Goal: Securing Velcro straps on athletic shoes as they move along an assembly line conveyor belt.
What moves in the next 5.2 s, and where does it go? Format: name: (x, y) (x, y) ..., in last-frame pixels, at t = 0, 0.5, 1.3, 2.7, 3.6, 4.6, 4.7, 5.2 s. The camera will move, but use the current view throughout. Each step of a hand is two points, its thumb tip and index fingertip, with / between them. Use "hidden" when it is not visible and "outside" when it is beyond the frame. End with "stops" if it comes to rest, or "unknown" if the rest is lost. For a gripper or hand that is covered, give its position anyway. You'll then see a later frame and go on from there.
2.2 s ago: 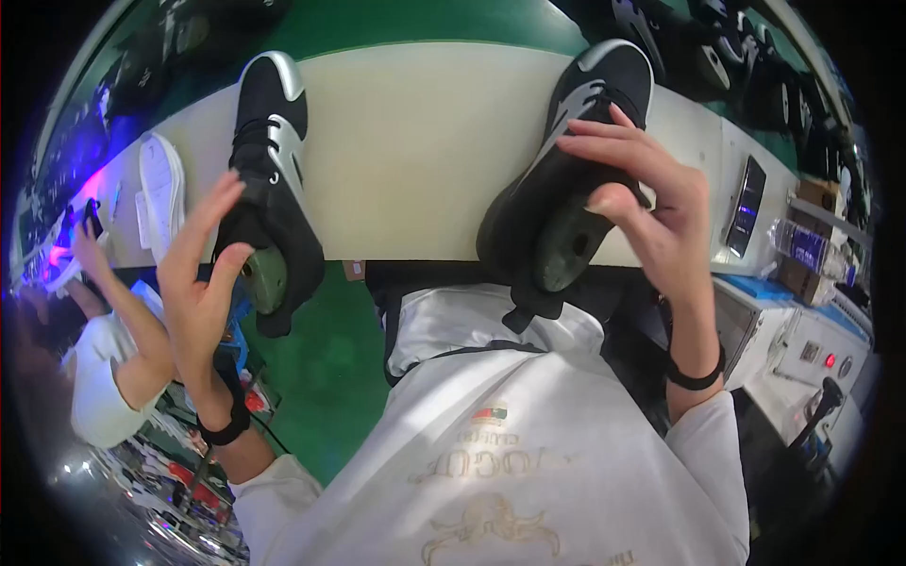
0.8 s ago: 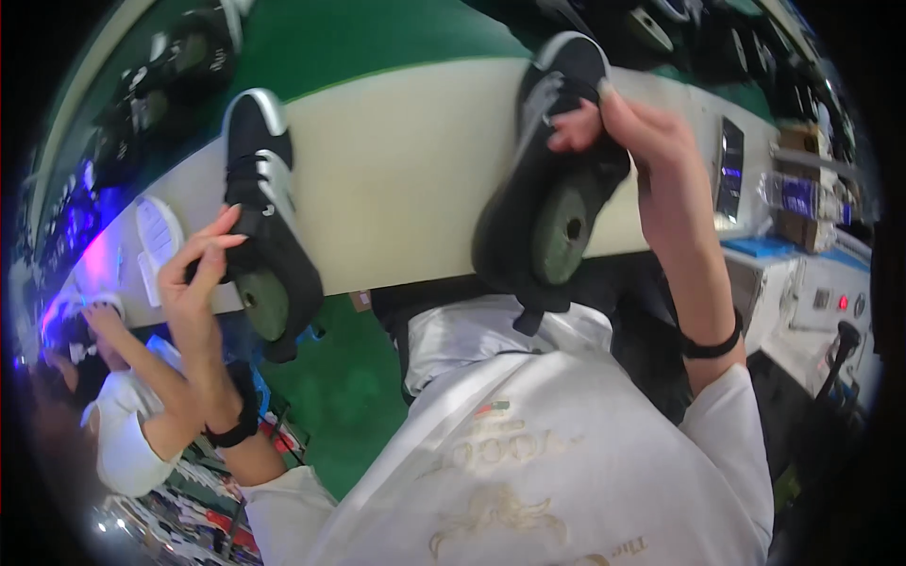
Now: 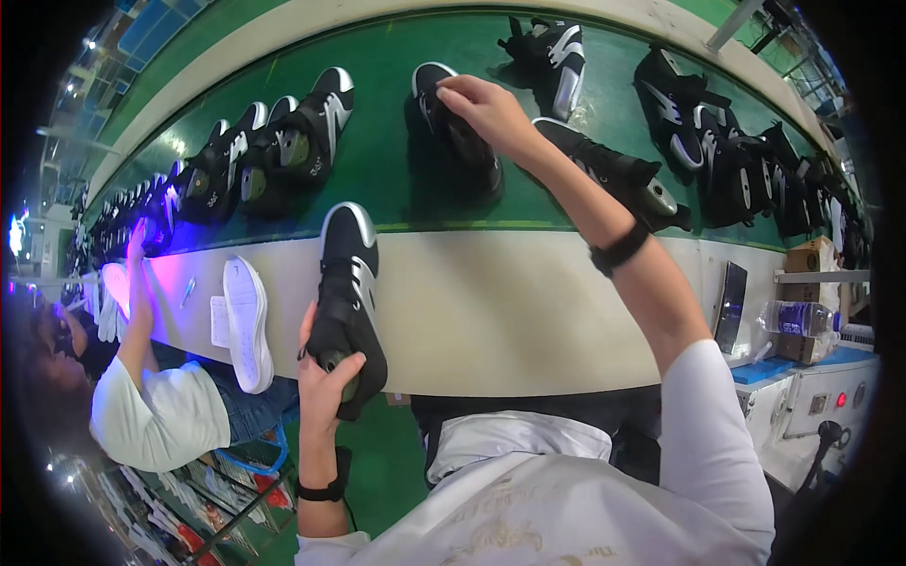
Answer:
black and silver athletic shoe: (347, 304) (394, 123) (379, 143) stops
black and silver athletic shoe: (456, 130) (439, 142) stops
black and silver athletic shoe: (549, 64) (549, 64) (545, 63) (566, 320) (552, 339) (555, 336) (558, 343) (563, 340)
black and silver athletic shoe: (609, 173) (591, 173) (662, 164) (654, 185) stops
left hand: (359, 358)/(321, 304) (388, 127)/(348, 103) (561, 95)/(531, 80) (548, 333)/(544, 305) (531, 340)/(536, 307) (517, 422)/(529, 415) (539, 391)/(544, 360) (543, 371)/(549, 352)
right hand: (446, 97)/(447, 91) (628, 212)/(647, 176) (681, 206)/(700, 198) (608, 292)/(596, 257) (595, 318)/(575, 297) (567, 370)/(557, 330) (563, 371)/(555, 332) (626, 402)/(613, 381)

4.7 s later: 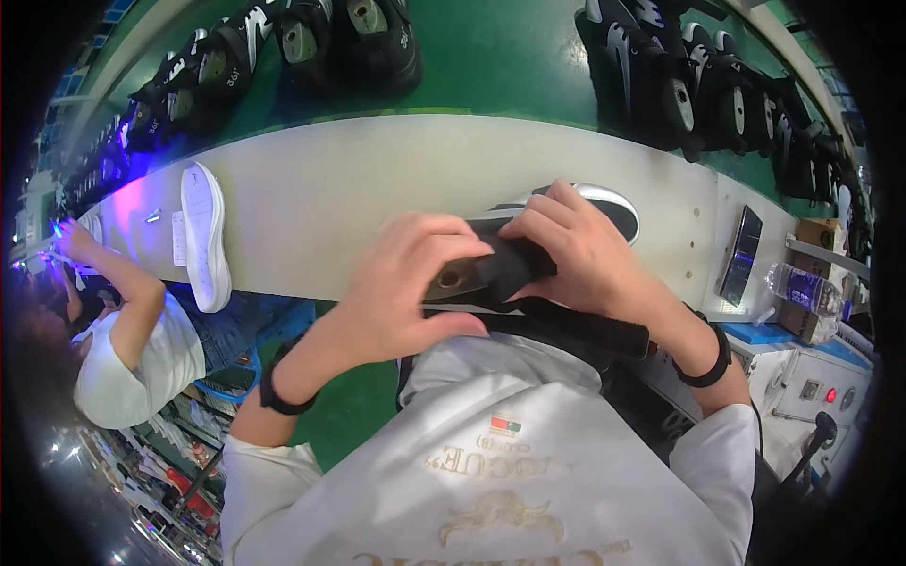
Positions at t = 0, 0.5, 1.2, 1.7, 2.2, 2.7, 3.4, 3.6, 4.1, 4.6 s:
black and silver athletic shoe: (517, 255) (523, 252) (510, 234) (444, 24) stops
black and silver athletic shoe: (641, 74) (641, 74) (641, 74) (616, 64) (549, 166) (533, 182) (428, 23) stops
black and silver athletic shoe: (678, 11) (678, 11) (678, 11) (678, 11) (678, 11) (678, 11) outside (617, 8) (557, 249) (537, 266)
left hand: (480, 311)/(484, 270) (491, 287)/(496, 260) (484, 263)/(479, 240) (527, 89)/(520, 43) (558, 206)/(560, 172) (528, 175)/(532, 160) (446, 262)/(445, 227) (451, 260)/(449, 226) (447, 226)/(446, 176) (501, 242)/(520, 222)
right hand: (519, 290)/(508, 236) (597, 342)/(579, 310) (493, 144)/(499, 131) (624, 88)/(641, 87) (535, 278)/(593, 187) (499, 280)/(575, 204) (589, 14)/(634, 14) (591, 17)/(626, 22) (594, 289)/(591, 212) (594, 291)/(562, 244)

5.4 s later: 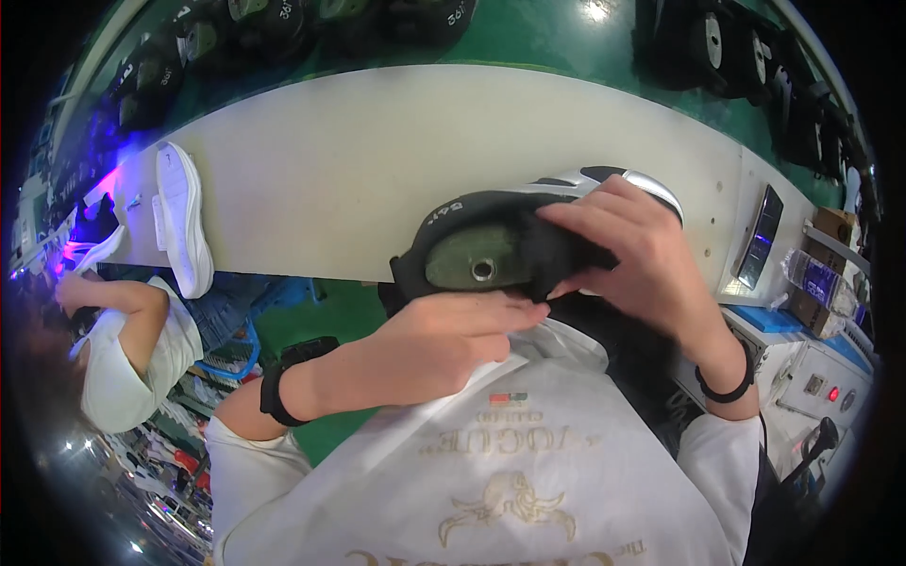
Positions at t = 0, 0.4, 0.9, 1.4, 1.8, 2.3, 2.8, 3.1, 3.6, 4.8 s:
black and silver athletic shoe: (531, 238) (552, 230) (548, 234) (537, 220) (515, 90) outside stops
black and silver athletic shoe: (684, 40) (684, 40) (684, 40) (684, 40) (625, 12) (589, 78) (482, 158) (478, 144) (469, 135) (542, 194)
left hand: (480, 347)/(496, 354) (532, 325)/(540, 252) (506, 278)/(526, 249) (502, 262)/(509, 243) (498, 120)/(483, 102) (611, 180)/(565, 88) (499, 267)/(471, 183) (510, 249)/(474, 160) (460, 221)/(458, 176) (515, 247)/(508, 245)
right hand: (572, 284)/(552, 212) (545, 286)/(542, 235) (640, 343)/(633, 311) (478, 183)/(502, 172) (650, 27)/(679, 26) (658, 141)/(661, 114) (462, 247)/(482, 216) (451, 225)/(474, 218) (507, 233)/(528, 201) (525, 247)/(528, 282)

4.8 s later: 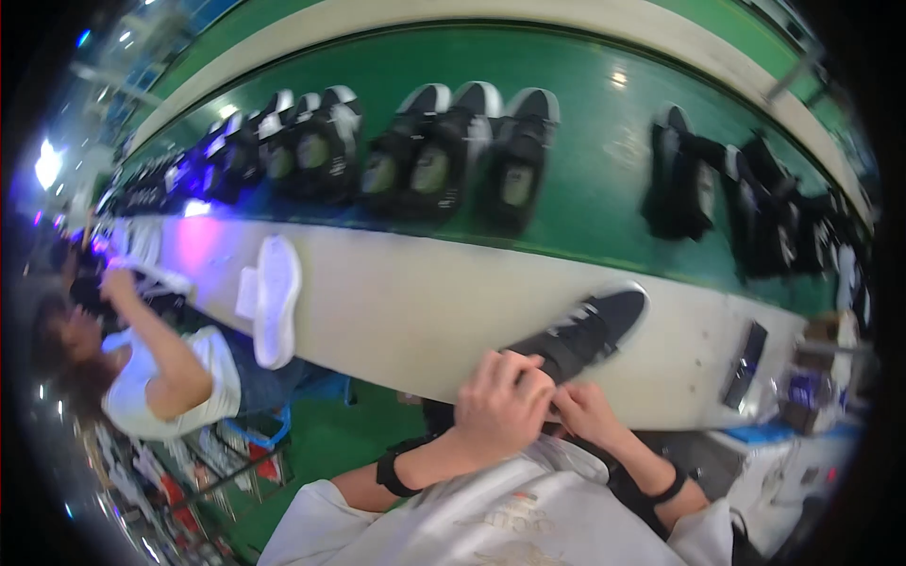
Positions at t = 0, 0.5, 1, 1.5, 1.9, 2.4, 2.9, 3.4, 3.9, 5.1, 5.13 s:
black and silver athletic shoe: (566, 347) (471, 154) stops
black and silver athletic shoe: (681, 173) (673, 168) (647, 255) (538, 342) (546, 338) (543, 344) (536, 369) (551, 355) (572, 379) (546, 357) (549, 353)
left hand: (542, 387)/(538, 385) (583, 247)/(592, 244) (549, 389)/(543, 350) (533, 406)/(510, 334) (542, 400)/(521, 331) (547, 402)/(525, 335) (530, 341)/(522, 339) (560, 411)/(531, 334) (562, 400)/(581, 333) (514, 428)/(524, 427) (505, 412)/(519, 402)
right hand: (548, 388)/(548, 414) (667, 195)/(698, 187) (658, 290)/(659, 265) (553, 393)/(547, 388) (562, 392)/(555, 387) (616, 396)/(610, 380) (557, 385)/(569, 324) (566, 369)/(550, 348) (605, 382)/(583, 361) (558, 395)/(545, 345) (549, 394)/(537, 342)

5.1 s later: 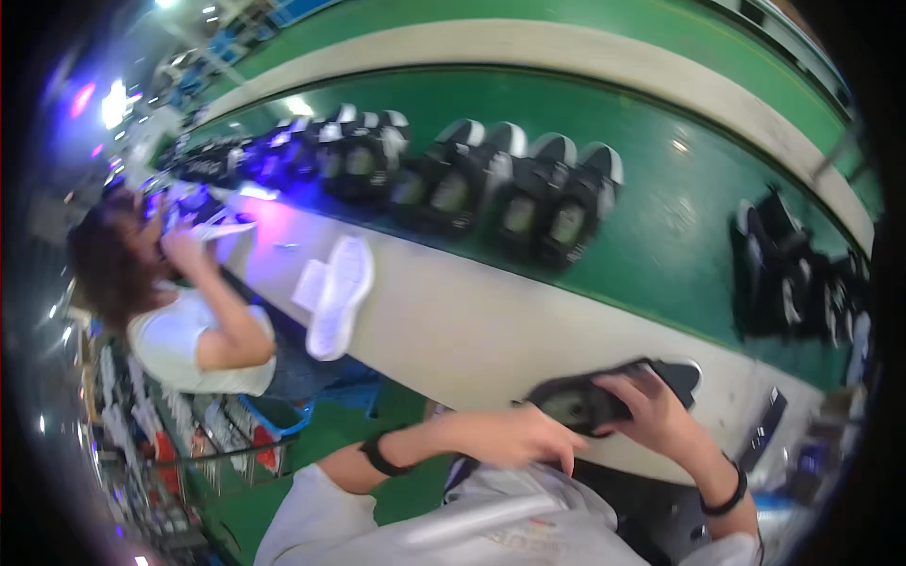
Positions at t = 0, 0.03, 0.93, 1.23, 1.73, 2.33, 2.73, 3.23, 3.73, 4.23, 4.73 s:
black and silver athletic shoe: (609, 396) (615, 392) (635, 380) (629, 364) (620, 222) (613, 232) stops
black and silver athletic shoe: (764, 272) (764, 272) (764, 272) (764, 272) (755, 269) (662, 387) (638, 390) (657, 397) (645, 401) (646, 385) (622, 367)
left hand: (565, 457)/(574, 457) (564, 439)/(578, 432) (602, 355)/(597, 334) (596, 328)/(591, 328) (610, 221)/(605, 195) (631, 438)/(621, 352) (574, 456)/(582, 381) (597, 439)/(604, 371) (569, 420)/(605, 402) (581, 443)/(620, 409) (575, 352)/(572, 328)
right hand: (606, 436)/(607, 388) (599, 434)/(600, 384) (620, 362)/(626, 357) (586, 396)/(597, 367) (750, 300)/(772, 296) (616, 465)/(636, 436) (566, 429)/(583, 408) (612, 437)/(628, 422) (618, 448)/(635, 430) (625, 443)/(624, 427) (611, 353)/(611, 348)

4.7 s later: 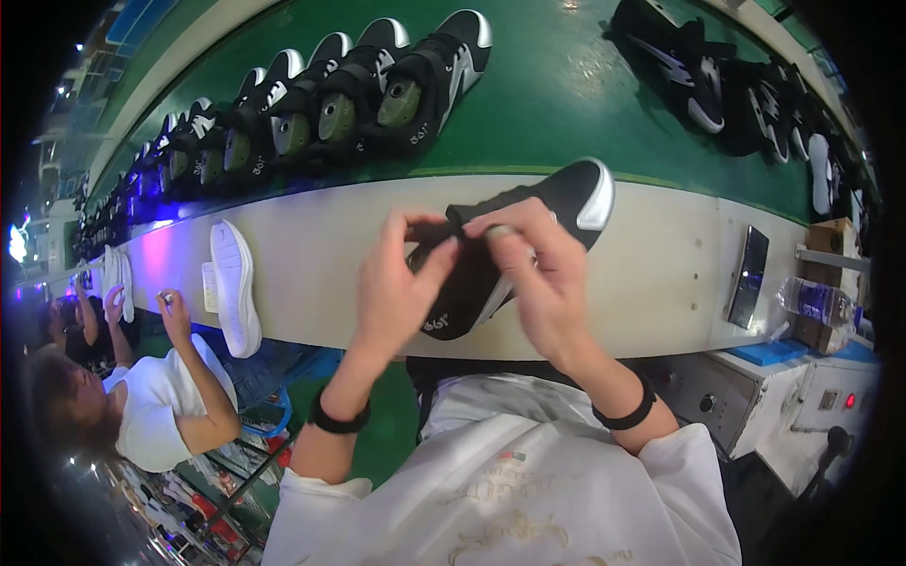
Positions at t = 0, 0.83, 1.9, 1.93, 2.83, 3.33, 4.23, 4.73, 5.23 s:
black and silver athletic shoe: (510, 252) (378, 262) (374, 276) stops
black and silver athletic shoe: (672, 64) (667, 44) (571, 329) (572, 330) (545, 333) (575, 312) (571, 313) (588, 302) (584, 310)
left hand: (453, 249)/(438, 222) (330, 322)/(313, 299) (533, 331)/(542, 297) (532, 329)/(541, 297) (509, 403)/(527, 404) (547, 350)/(553, 314) (530, 335)/(533, 312) (521, 338)/(519, 303) (518, 342)/(516, 306)
right hand: (484, 240)/(482, 233) (655, 68)/(684, 60) (627, 332)/(582, 293) (627, 332)/(583, 295) (573, 347)/(552, 292) (569, 332)/(560, 291) (499, 274)/(519, 268) (587, 380)/(606, 374) (571, 365)/(592, 369)

